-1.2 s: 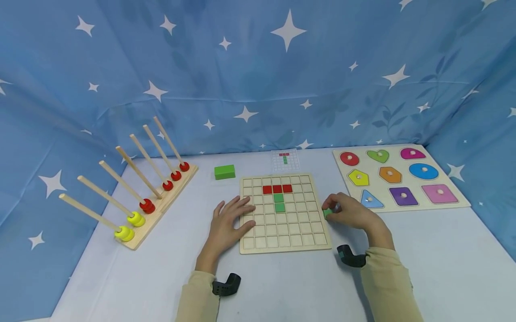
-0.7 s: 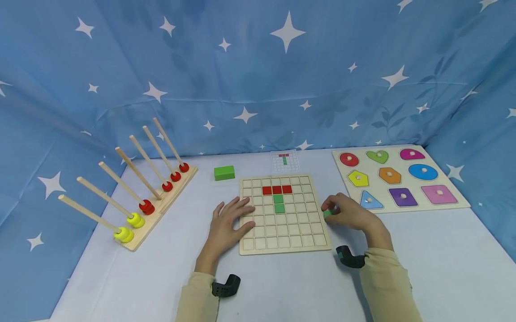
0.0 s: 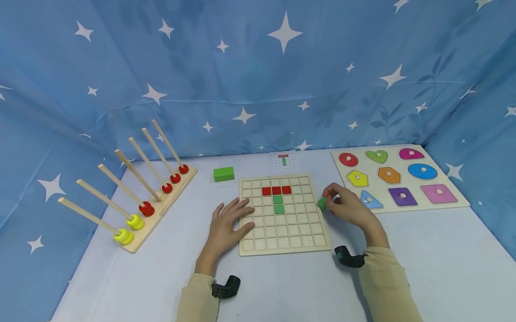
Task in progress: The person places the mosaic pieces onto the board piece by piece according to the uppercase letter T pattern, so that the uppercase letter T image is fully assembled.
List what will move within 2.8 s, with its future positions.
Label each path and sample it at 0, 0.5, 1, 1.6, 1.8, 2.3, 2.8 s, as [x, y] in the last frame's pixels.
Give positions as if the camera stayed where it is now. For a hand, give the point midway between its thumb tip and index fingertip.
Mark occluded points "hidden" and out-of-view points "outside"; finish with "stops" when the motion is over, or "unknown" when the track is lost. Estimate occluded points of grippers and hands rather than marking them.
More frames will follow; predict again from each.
green square mosaic tile: [322, 204] [310, 205] [301, 208] [291, 213] [289, 214] [285, 218] [280, 219]
right hand: [329, 201] [317, 200] [308, 204] [297, 209] [295, 210] [291, 214] [288, 216]

